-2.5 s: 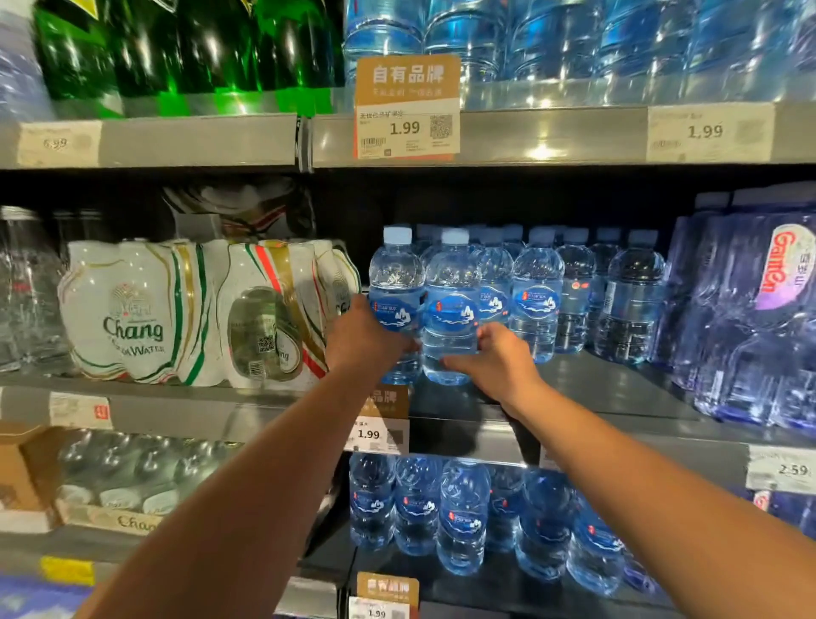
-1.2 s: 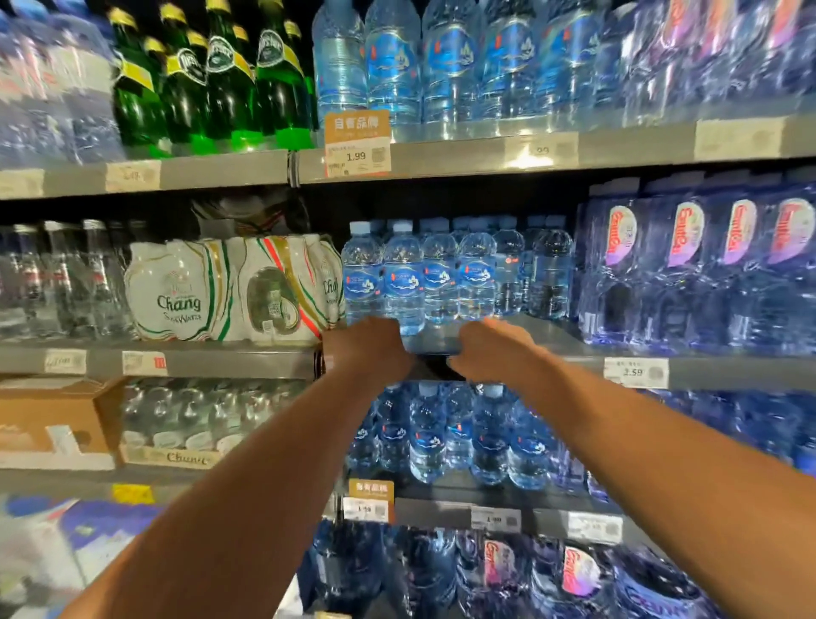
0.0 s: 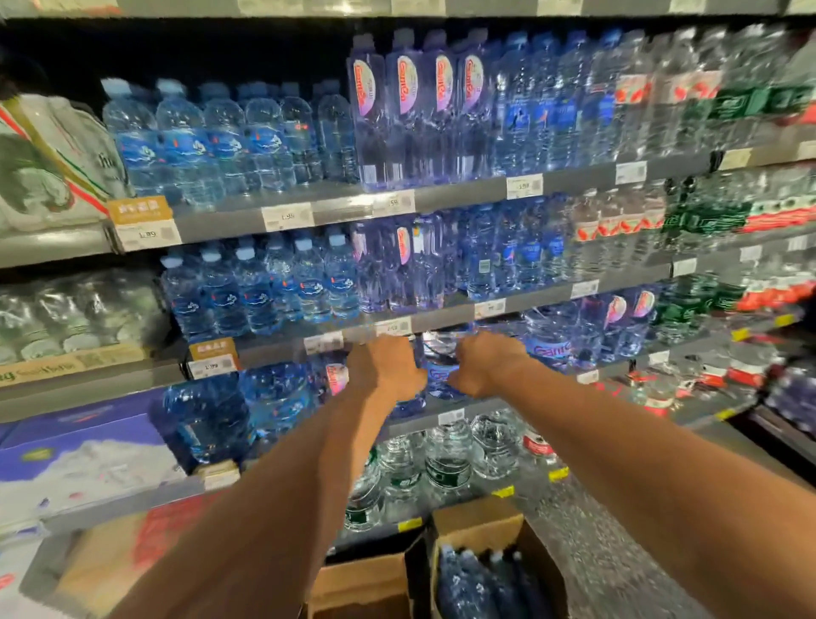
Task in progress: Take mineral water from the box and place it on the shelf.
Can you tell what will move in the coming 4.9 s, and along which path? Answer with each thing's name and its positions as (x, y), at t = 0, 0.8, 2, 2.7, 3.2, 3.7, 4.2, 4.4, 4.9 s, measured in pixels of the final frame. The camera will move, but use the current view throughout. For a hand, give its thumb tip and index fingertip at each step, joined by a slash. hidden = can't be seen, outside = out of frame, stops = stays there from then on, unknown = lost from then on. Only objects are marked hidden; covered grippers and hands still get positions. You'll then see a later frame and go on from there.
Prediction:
small blue-label water bottle: hidden hidden (460, 572) (460, 587) (462, 576) (471, 526) (450, 508) (426, 505) (323, 432)
small blue-label water bottle: hidden hidden (482, 574) (483, 595) (488, 585) (498, 524) (479, 499) (458, 486) (382, 398)
left hand: (419, 370)/(402, 376) (522, 449)/(505, 446) (482, 582)/(452, 584) (479, 586)/(453, 599) (480, 575)/(460, 585) (482, 528)/(467, 533) (472, 512)/(442, 512) (461, 502)/(420, 506) (355, 434)/(323, 433)
right hand: (451, 371)/(463, 362) (544, 450)/(548, 447) (492, 589)/(498, 591) (480, 606)/(483, 605) (479, 587)/(482, 602) (493, 528)/(490, 533) (471, 511)/(470, 510) (453, 505)/(451, 500) (373, 438)/(367, 413)

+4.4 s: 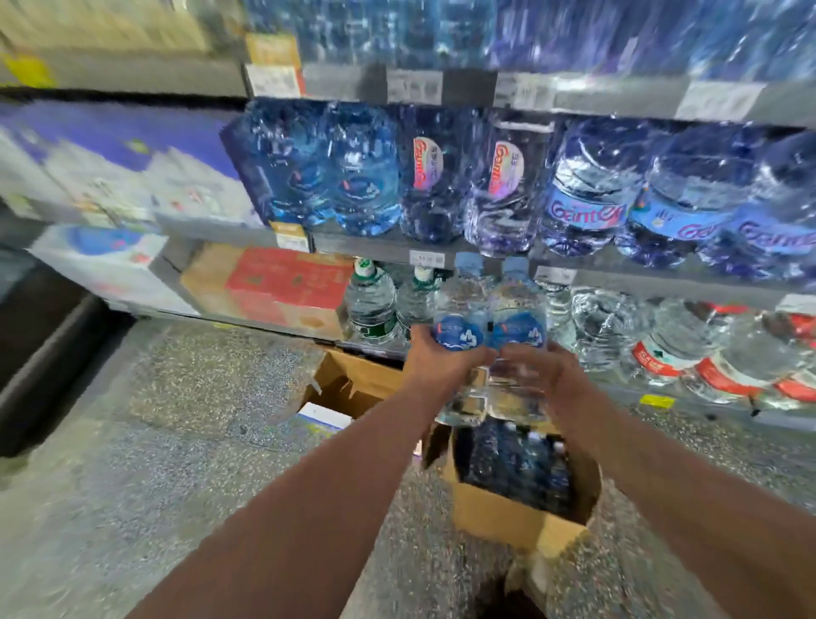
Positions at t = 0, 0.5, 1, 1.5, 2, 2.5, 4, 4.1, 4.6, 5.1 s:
small blue-label water bottle: (462, 336) (250, 51) outside outside outside outside outside outside outside outside
small blue-label water bottle: (516, 337) (401, 47) outside outside outside outside outside outside outside outside
left hand: (508, 351)/(455, 335) (286, 49)/(258, 69) unknown
right hand: (497, 352)/(498, 346) (324, 73)/(357, 59) outside outside outside outside outside outside outside outside

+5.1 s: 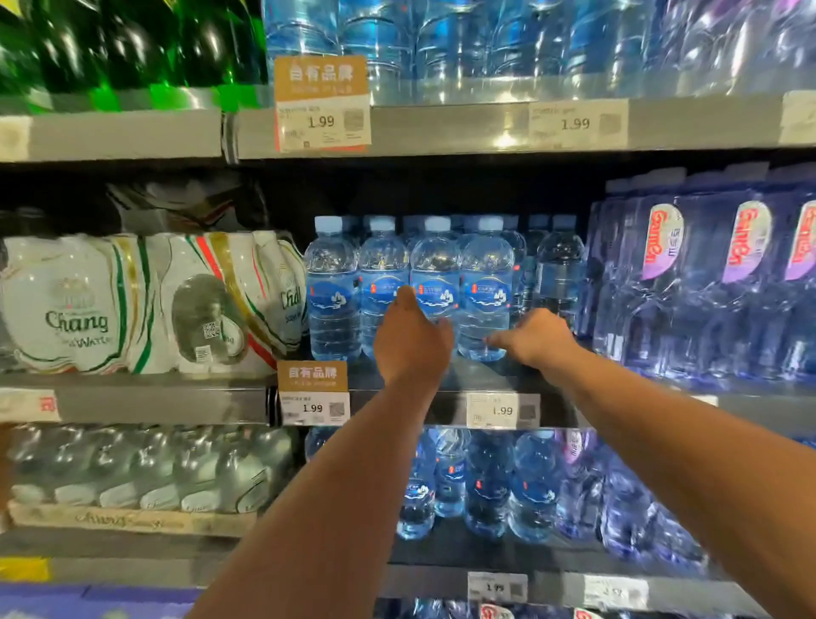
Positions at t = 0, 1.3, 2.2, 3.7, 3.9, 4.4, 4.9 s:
left hand: (440, 314)/(411, 290) outside outside outside outside outside outside
right hand: (476, 334)/(512, 347) outside outside outside outside outside outside

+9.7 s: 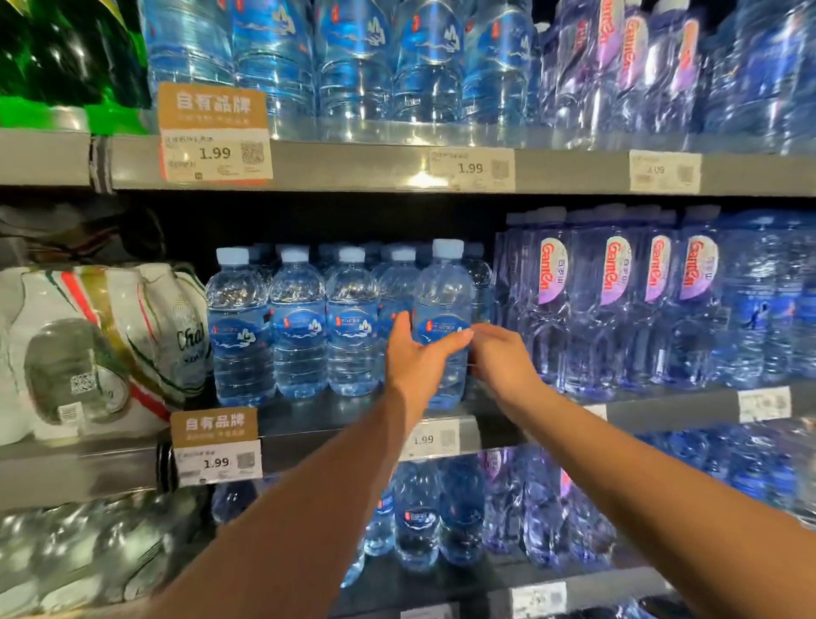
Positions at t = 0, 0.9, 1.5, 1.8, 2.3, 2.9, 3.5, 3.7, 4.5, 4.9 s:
small blue-label water bottle: (444, 325) (483, 322) (486, 317) stops
left hand: (473, 334)/(439, 316) (454, 303)/(469, 323) (455, 305)/(478, 320) (460, 299)/(489, 320) (459, 390)/(433, 379) outside outside outside outside outside
right hand: (461, 340)/(453, 351) (498, 348)/(487, 336) (502, 336)/(492, 355) (495, 329)/(479, 348) (529, 398)/(533, 400) outside outside outside outside outside

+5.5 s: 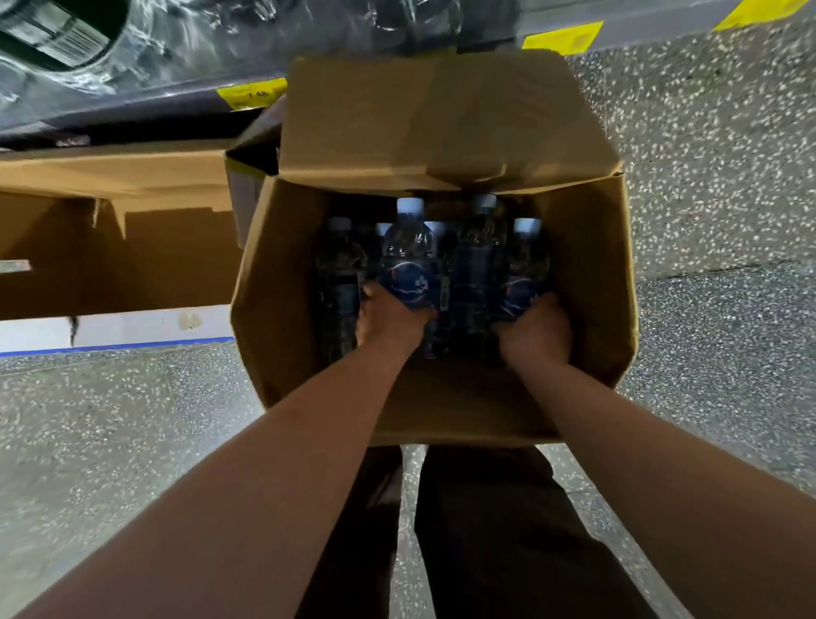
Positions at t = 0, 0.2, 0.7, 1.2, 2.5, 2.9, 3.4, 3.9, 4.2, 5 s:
small blue-label water bottle: (409, 274) (411, 274) (414, 292) (371, 345) hidden hidden hidden hidden hidden hidden
small blue-label water bottle: (520, 288) (516, 286) (495, 297) (543, 361) hidden hidden hidden hidden hidden hidden
left hand: (432, 309)/(375, 287) (454, 302)/(389, 282) (448, 331)/(406, 294) (419, 455)/(354, 368) unknown
right hand: (502, 323)/(536, 303) (464, 312)/(517, 296) (453, 335)/(498, 293) (410, 493)/(496, 356) unknown

